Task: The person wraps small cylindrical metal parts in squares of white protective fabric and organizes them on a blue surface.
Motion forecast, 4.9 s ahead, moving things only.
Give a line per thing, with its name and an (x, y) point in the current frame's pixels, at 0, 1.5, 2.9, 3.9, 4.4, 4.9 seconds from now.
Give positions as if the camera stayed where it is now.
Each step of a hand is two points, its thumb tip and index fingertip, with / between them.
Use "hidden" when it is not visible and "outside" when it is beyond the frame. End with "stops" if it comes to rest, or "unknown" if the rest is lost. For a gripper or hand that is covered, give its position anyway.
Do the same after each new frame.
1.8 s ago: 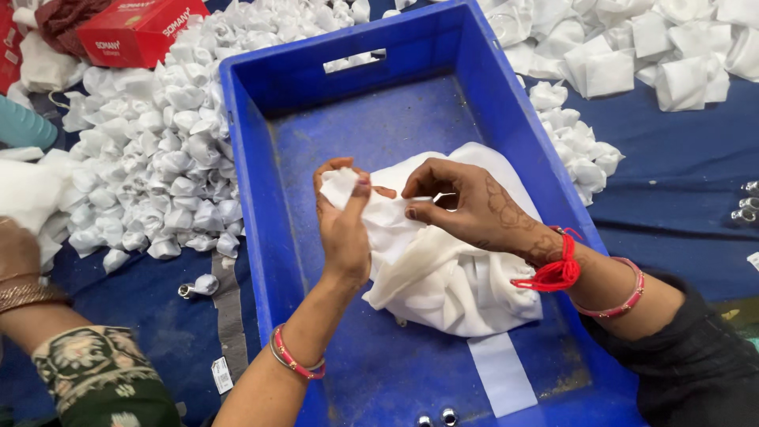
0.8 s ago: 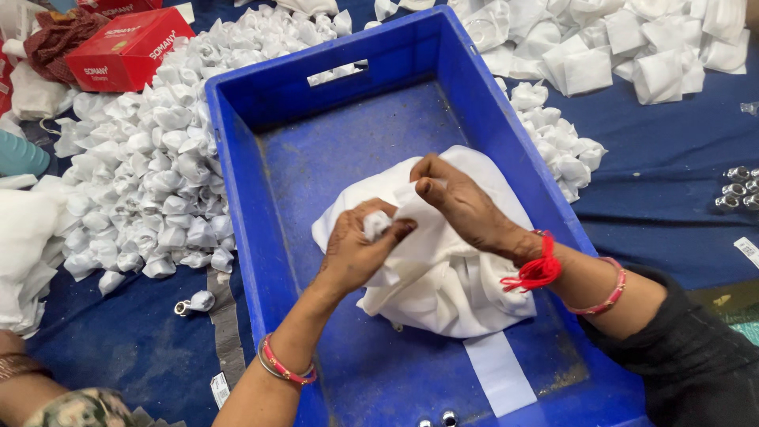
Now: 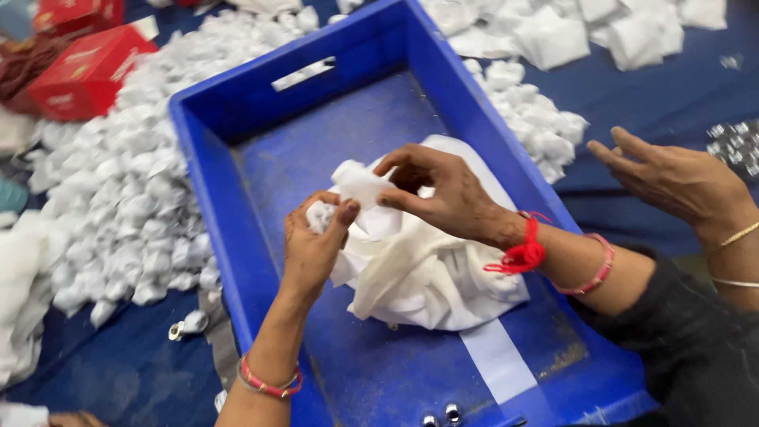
bunch of white fabric squares: (320, 216) (309, 195) (312, 202) (321, 206) (338, 219) (301, 213)
white fabric square: (368, 199) (350, 210) (353, 191) (362, 189) (376, 196) (373, 193)
small chrome cylindrical part: hidden hidden (392, 215) (405, 192) (407, 195) (408, 189)
left hand: (355, 205)/(352, 213) (327, 186)/(329, 181) (331, 183)/(333, 190) (345, 192)/(340, 194) (366, 205)/(352, 201) (329, 205)/(312, 190)
right hand: (387, 199)/(382, 177) (709, 162)/(718, 159) (407, 211)/(391, 198) (410, 192)/(415, 181) (410, 195)/(412, 183) (414, 191)/(415, 180)

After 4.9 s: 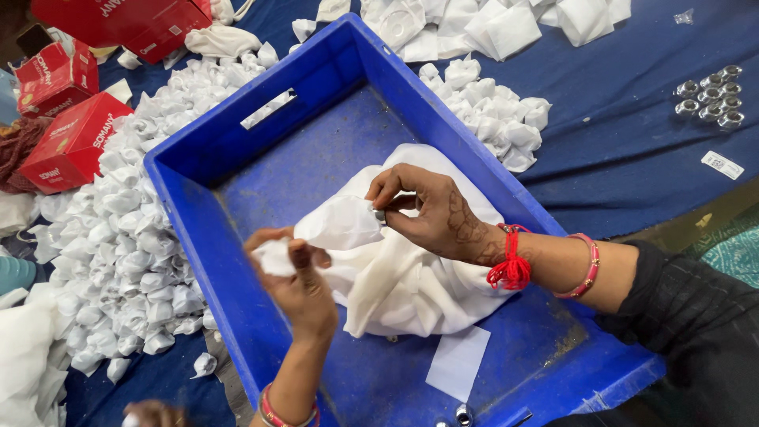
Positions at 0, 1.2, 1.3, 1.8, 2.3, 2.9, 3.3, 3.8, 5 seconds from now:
bunch of white fabric squares: (275, 257) (336, 284) (318, 250) (302, 252) (328, 246) (325, 251) (333, 261) (351, 270) (255, 230)
white fabric square: (344, 224) (402, 223) (395, 235) (357, 258) (361, 257) (350, 239) (348, 251) (362, 257) hidden
left hand: (301, 246)/(284, 231) (377, 267)/(357, 251) (354, 259)/(329, 227) (325, 239)/(320, 225) (342, 240)/(342, 226) (339, 240)/(338, 226) (346, 253)/(350, 233) (375, 259)/(370, 241) (265, 216)/(265, 207)
right hand: (385, 214)/(383, 204) (393, 215)/(410, 201) (383, 228)/(398, 212) (376, 264)/(344, 235) (374, 296)/(345, 244) (373, 268)/(349, 242) (381, 252)/(365, 240) (375, 259)/(376, 240) (286, 263)/(252, 238)

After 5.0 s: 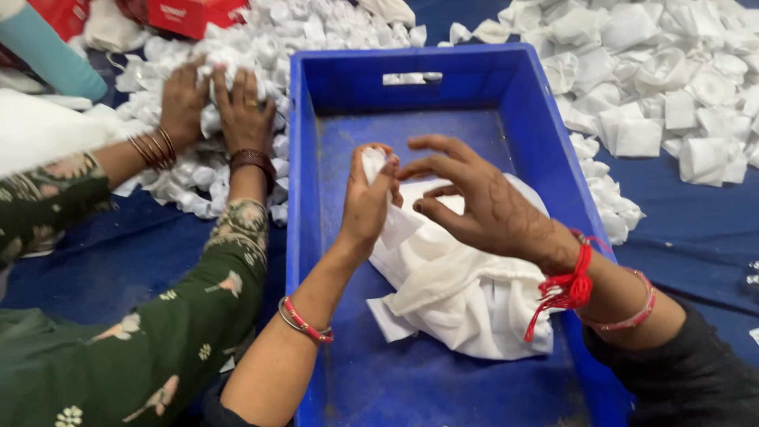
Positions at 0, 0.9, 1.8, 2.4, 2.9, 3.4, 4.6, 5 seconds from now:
bunch of white fabric squares: (374, 166) (391, 183) (418, 217) (384, 188) (376, 178) (341, 157) (381, 170) (376, 170)
white fabric square: hidden (448, 184) (468, 211) (438, 201) (410, 196) (365, 200) (418, 180) (414, 180)
left hand: (393, 159)/(390, 152) (421, 182)/(415, 176) (444, 221)/(441, 206) (420, 188)/(403, 199) (402, 178)/(402, 182) (349, 160)/(356, 175) (400, 160)/(406, 169) (394, 163)/(402, 170)
right hand: (414, 205)/(401, 168) (488, 186)/(499, 178) (463, 223)/(463, 170) (466, 207)/(470, 168) (567, 167)/(573, 135) outside outside (480, 216)/(469, 205)

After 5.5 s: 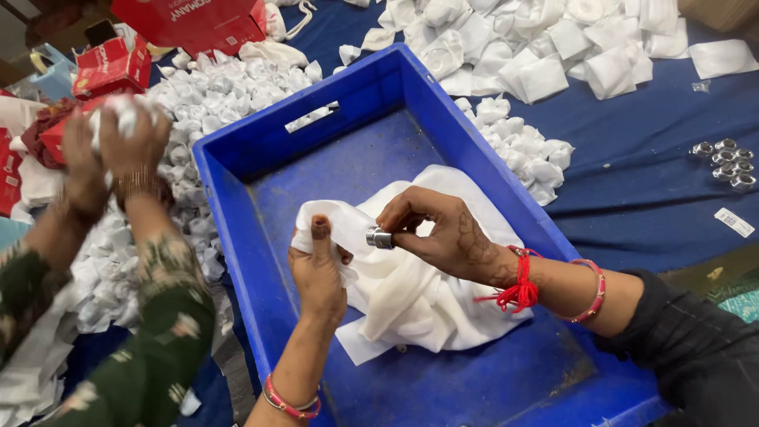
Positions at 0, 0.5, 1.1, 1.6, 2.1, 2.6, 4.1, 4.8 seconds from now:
bunch of white fabric squares: (304, 235) (327, 260) (339, 245) (316, 248) (354, 257) (337, 264) (331, 235) (323, 238)
white fabric square: (346, 230) (364, 243) (413, 240) (366, 255) (385, 243) (362, 251) (422, 253) hidden
small chrome cylindrical part: (379, 238) (393, 229) hidden hidden hidden hidden hidden hidden
left hand: (317, 220)/(336, 223) (373, 251)/(367, 231) (358, 273)/(362, 225) (340, 244)/(337, 229) (368, 260)/(372, 239) (362, 263)/(359, 241) (360, 230)/(329, 212) (306, 222)/(325, 207)
right hand: (389, 238)/(386, 226) (386, 236)/(394, 216) (407, 226)/(434, 222) (386, 275)/(359, 246) (394, 258)/(381, 235) (387, 268)/(369, 249) (396, 235)/(395, 240) (343, 254)/(338, 217)

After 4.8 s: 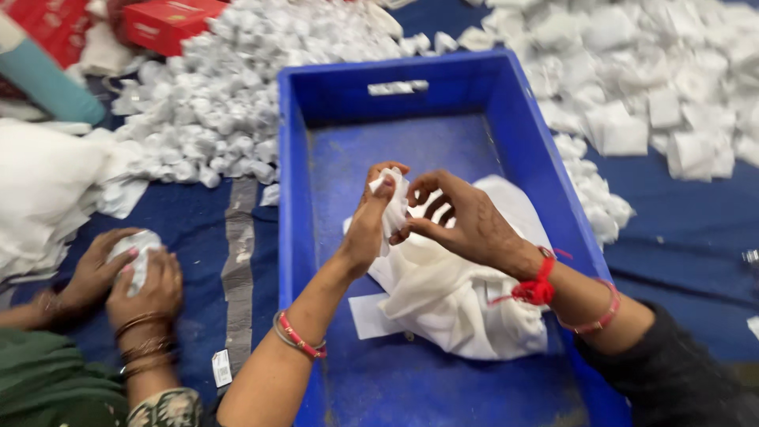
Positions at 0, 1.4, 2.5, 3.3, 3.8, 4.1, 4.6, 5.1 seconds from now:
bunch of white fabric squares: (391, 199) (405, 216) (404, 204) (391, 193) (449, 257) (457, 232) hidden hidden
white fabric square: hidden (423, 212) (436, 199) (507, 159) (493, 281) (477, 278) (447, 270) (455, 265)
left hand: (385, 177)/(403, 171) (412, 217)/(425, 176) (411, 208)/(418, 180) (393, 197)/(407, 191) (487, 280)/(455, 240) (480, 252)/(459, 210) (225, 411)/(261, 329) outside
right hand: (407, 221)/(414, 184) (438, 205)/(437, 203) (466, 181)/(466, 170) (549, 138)/(544, 131) (474, 246)/(459, 242) (468, 241)/(469, 221) (451, 232)/(439, 235) (452, 238)/(443, 242)

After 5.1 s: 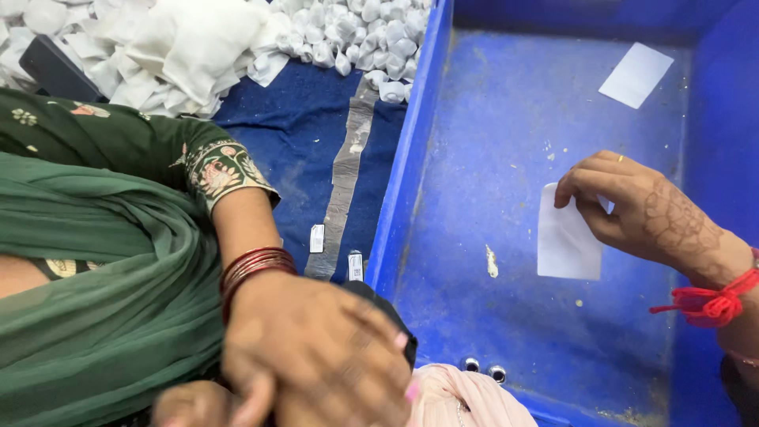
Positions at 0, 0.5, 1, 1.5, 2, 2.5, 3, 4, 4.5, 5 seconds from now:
white fabric square: (569, 235) (585, 240) (593, 420) (572, 367) (566, 384) (559, 402) (553, 399) (530, 363) (556, 411) (579, 421)
left hand: (249, 418)/(354, 419) (303, 426)/(372, 420) outside/(419, 426) outside (359, 388)/(417, 417) (371, 395)/(449, 389) (311, 393)/(413, 399) (322, 357)/(410, 373) (334, 360)/(391, 397) (322, 370)/(379, 384)
right hand: (580, 204)/(565, 205) (602, 196)/(578, 200) (505, 375)/(487, 365) (501, 311)/(492, 301) outside/(461, 373) (475, 369)/(437, 327) (479, 341)/(457, 324) (458, 320)/(432, 305) (497, 344)/(477, 344) (490, 373)/(450, 345)

